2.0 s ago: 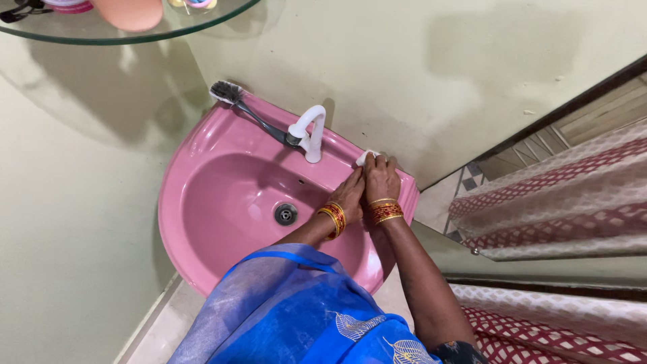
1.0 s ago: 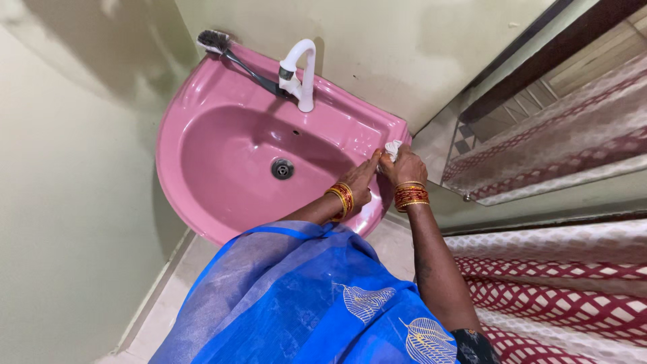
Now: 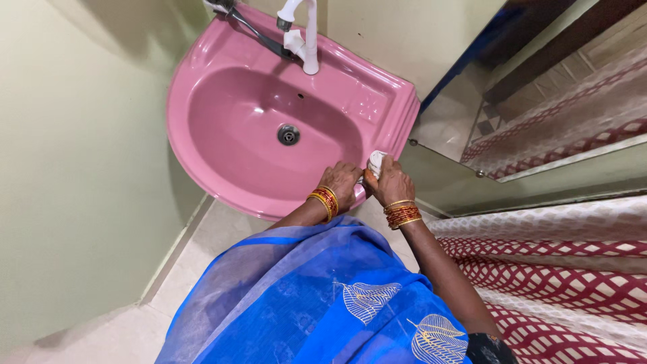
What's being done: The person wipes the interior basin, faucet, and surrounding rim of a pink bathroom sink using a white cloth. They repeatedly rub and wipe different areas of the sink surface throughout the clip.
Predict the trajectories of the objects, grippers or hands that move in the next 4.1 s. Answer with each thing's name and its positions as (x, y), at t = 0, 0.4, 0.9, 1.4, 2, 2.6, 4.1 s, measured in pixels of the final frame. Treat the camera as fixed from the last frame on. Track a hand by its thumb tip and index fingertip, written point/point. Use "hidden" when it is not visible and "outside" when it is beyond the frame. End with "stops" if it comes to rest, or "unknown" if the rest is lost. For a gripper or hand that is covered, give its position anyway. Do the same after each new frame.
white cloth: (375, 164) (352, 188) (327, 198) (269, 198) (223, 178) (179, 147) (170, 67)
left hand: (357, 189)/(359, 179) (337, 218)/(340, 208) (319, 218)/(322, 211) (262, 215)/(264, 208) (225, 205)/(214, 183) (214, 171)/(168, 148) (192, 101)/(157, 50)
right hand: (366, 169)/(386, 163) (347, 206)/(360, 182) (329, 216)/(338, 196) (270, 210)/(281, 196) (213, 184)/(233, 181) (178, 148)/(200, 149) (183, 73)/(202, 85)

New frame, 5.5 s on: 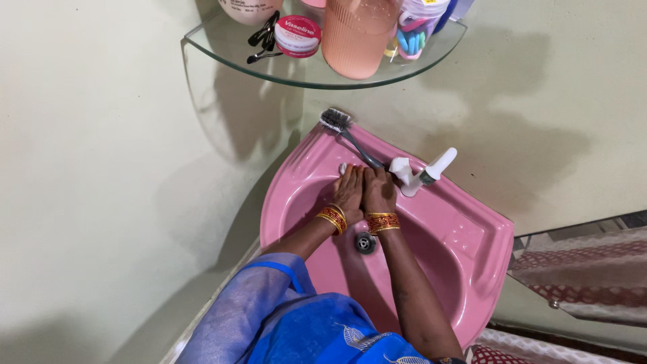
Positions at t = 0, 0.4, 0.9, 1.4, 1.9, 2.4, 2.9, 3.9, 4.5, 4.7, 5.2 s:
white cloth: (345, 170) (374, 193) (419, 231) (462, 285) (419, 321) (431, 290) (417, 236) (376, 212) (409, 298) (400, 312) (352, 316)
left hand: (359, 210)/(360, 165) (390, 231)/(400, 191) (436, 266)/(453, 228) (453, 322)/(455, 288) (419, 329)/(417, 314) (427, 301)/(432, 279) (418, 241)/(408, 234) (352, 232)/(349, 217) (406, 301)/(413, 293) (397, 314)/(403, 307) (345, 301)/(338, 295)
right hand: (365, 180)/(366, 173) (406, 205)/(408, 196) (456, 240)/(460, 232) (464, 292)/(468, 286) (426, 316)/(432, 316) (448, 280)/(451, 277) (427, 243)/(435, 241) (357, 222)/(355, 211) (422, 282)/(424, 283) (411, 321)/(417, 318) (355, 329)/(353, 311)

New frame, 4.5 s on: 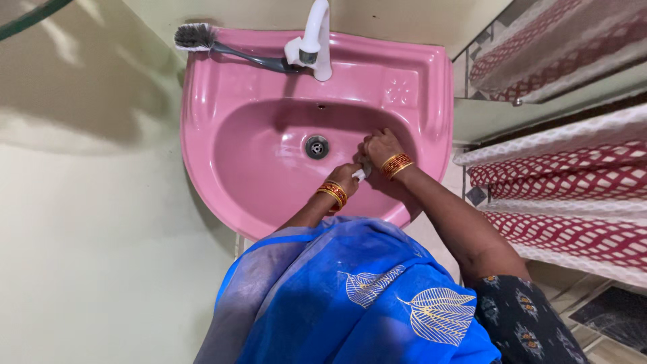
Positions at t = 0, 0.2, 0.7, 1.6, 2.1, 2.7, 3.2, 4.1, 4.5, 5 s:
white cloth: (361, 173) (354, 190) (307, 218) (299, 225) (361, 194) (334, 164) (282, 180) (281, 148) (265, 201) (330, 216)
left hand: (358, 177)/(362, 167) (351, 193)/(355, 184) (297, 209)/(291, 208) (277, 222)/(277, 219) (342, 220)/(351, 200) (325, 192)/(319, 170) (273, 198)/(268, 194) (269, 165)/(263, 153) (264, 212)/(259, 209) (324, 223)/(325, 222)
right hand: (365, 153)/(368, 152) (364, 192)/(370, 186) (310, 228)/(303, 215) (323, 232)/(307, 226) (371, 177)/(374, 170) (351, 174)/(356, 163) (294, 200)/(289, 193) (298, 169)/(291, 140) (269, 209)/(257, 198) (337, 217)/(335, 212)

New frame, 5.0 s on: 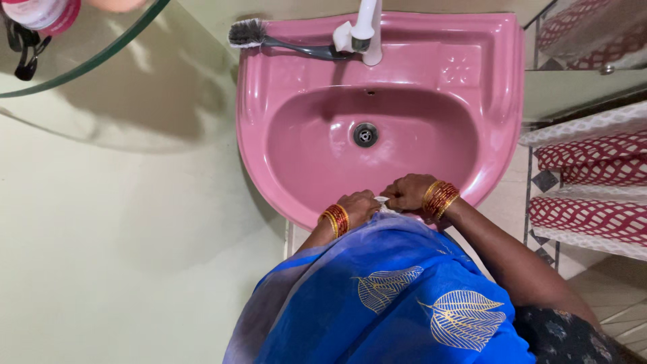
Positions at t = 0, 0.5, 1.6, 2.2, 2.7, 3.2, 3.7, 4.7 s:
white cloth: (382, 203) (451, 151) (424, 78) (393, 60) (445, 63) (477, 110) (487, 42) (486, 154)
left hand: (375, 211)/(376, 210) (445, 177)/(446, 146) (409, 118)/(398, 92) (387, 105)/(372, 74) (430, 103)/(430, 73) (453, 152)/(465, 120) (470, 103)/(483, 59) (478, 195)/(478, 189)
right hand: (390, 205)/(388, 200) (472, 157)/(476, 127) (421, 127)/(435, 95) (388, 100)/(390, 67) (450, 81)/(466, 60) (479, 136)/(485, 124) (499, 48)/(501, 42) (494, 168)/(496, 151)

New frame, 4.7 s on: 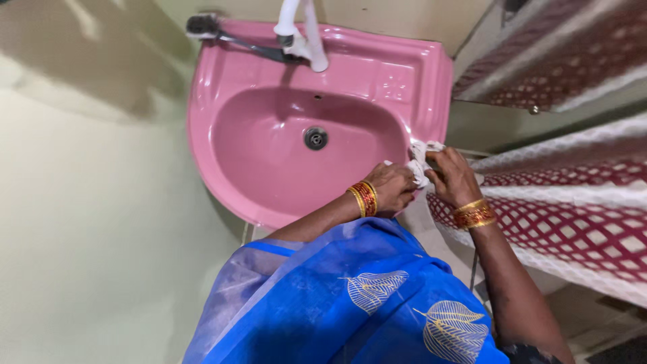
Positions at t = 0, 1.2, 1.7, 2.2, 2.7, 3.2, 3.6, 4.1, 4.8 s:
white cloth: (421, 161) (258, 194) (256, 206) (221, 182) (203, 137) (201, 98) (198, 78) (196, 65) (193, 63)
left hand: (411, 200)/(412, 194) (252, 191)/(247, 196) (253, 203)/(241, 212) (226, 183)/(214, 186) (208, 137)/(191, 132) (204, 104)/(196, 91) (203, 89)/(201, 69) (198, 55)/(200, 45) (198, 72)/(199, 63)
right hand: (426, 175)/(429, 158) (266, 215)/(255, 193) (271, 226)/(257, 198) (213, 206)/(221, 191) (201, 168)/(202, 140) (207, 127)/(195, 102) (191, 92)/(180, 79) (184, 63)/(171, 46) (190, 64)/(182, 55)

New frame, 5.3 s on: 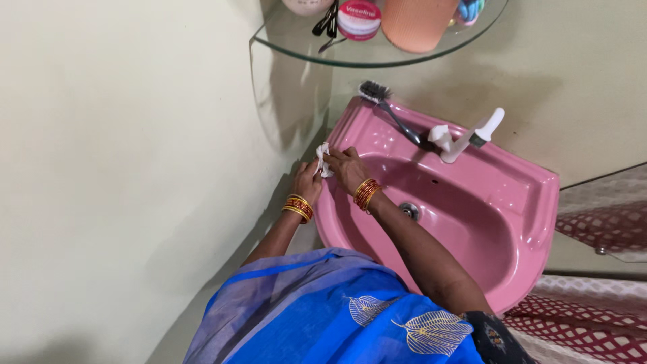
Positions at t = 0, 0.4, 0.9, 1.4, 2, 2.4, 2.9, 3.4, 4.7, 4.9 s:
white cloth: (323, 160) (323, 201) (342, 242) (360, 258) (350, 234) (332, 180) (337, 148) (357, 129) (404, 151) (430, 176)
left hand: (318, 173)/(319, 158) (323, 216)/(317, 198) (341, 256)/(336, 238) (360, 259)/(356, 245) (330, 232)/(315, 212) (322, 191)/(314, 180) (337, 170)/(312, 157) stops
right hand: (332, 169)/(322, 154) (335, 207)/(322, 197) (353, 250)/(341, 240) (374, 264)/(366, 254) (346, 248)/(350, 217) (324, 215)/(328, 182) (346, 160)/(342, 138) (352, 144)/(363, 119) (411, 164)/(412, 147) (440, 187)/(441, 171)

